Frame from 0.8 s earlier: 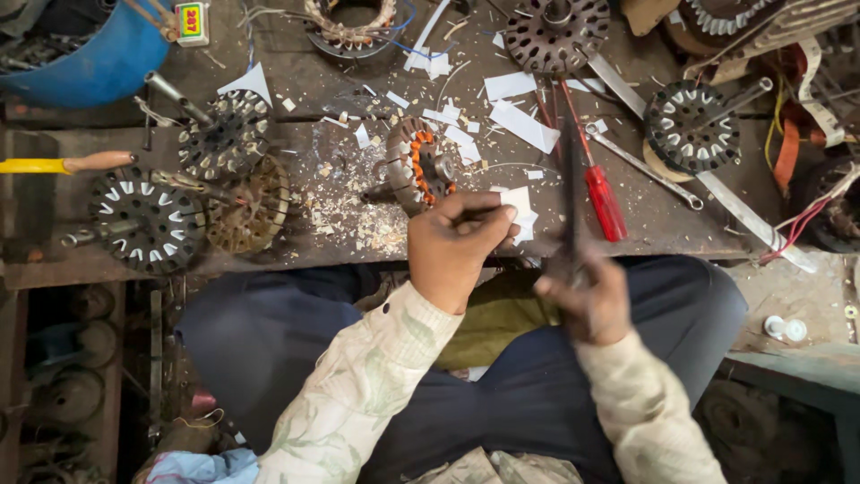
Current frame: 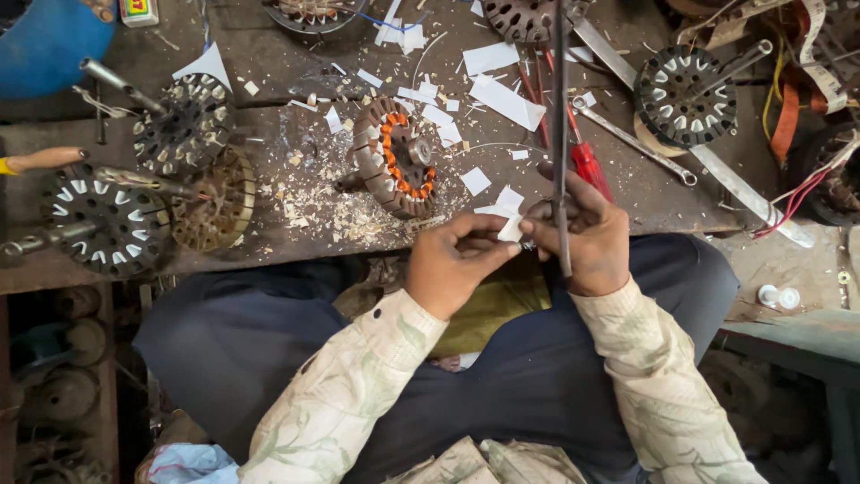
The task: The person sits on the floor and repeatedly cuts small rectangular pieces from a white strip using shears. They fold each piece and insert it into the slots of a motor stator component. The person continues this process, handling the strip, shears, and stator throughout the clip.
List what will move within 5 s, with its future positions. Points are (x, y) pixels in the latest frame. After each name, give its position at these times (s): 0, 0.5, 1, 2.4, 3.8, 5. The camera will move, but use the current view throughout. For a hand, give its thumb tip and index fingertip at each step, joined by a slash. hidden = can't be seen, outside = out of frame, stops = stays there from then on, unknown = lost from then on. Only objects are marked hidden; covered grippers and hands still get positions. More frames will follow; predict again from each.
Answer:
large metal shears: (560, 148) (571, 148) (569, 148) (504, 250) (618, 143) (613, 143)
small white insulation paper piece: (512, 229) (515, 228) (515, 228) (459, 200) (334, 186) (479, 223)
left hand: (510, 246)/(504, 228) (500, 240)/(499, 228) (498, 240)/(500, 227) (444, 212)/(436, 203) (326, 190)/(329, 169) (464, 230)/(457, 210)
right hand: (524, 228)/(542, 170) (526, 234)/(541, 175) (526, 235)/(542, 175) (500, 325)/(489, 273) (619, 183)/(645, 151) (497, 229)/(486, 193)

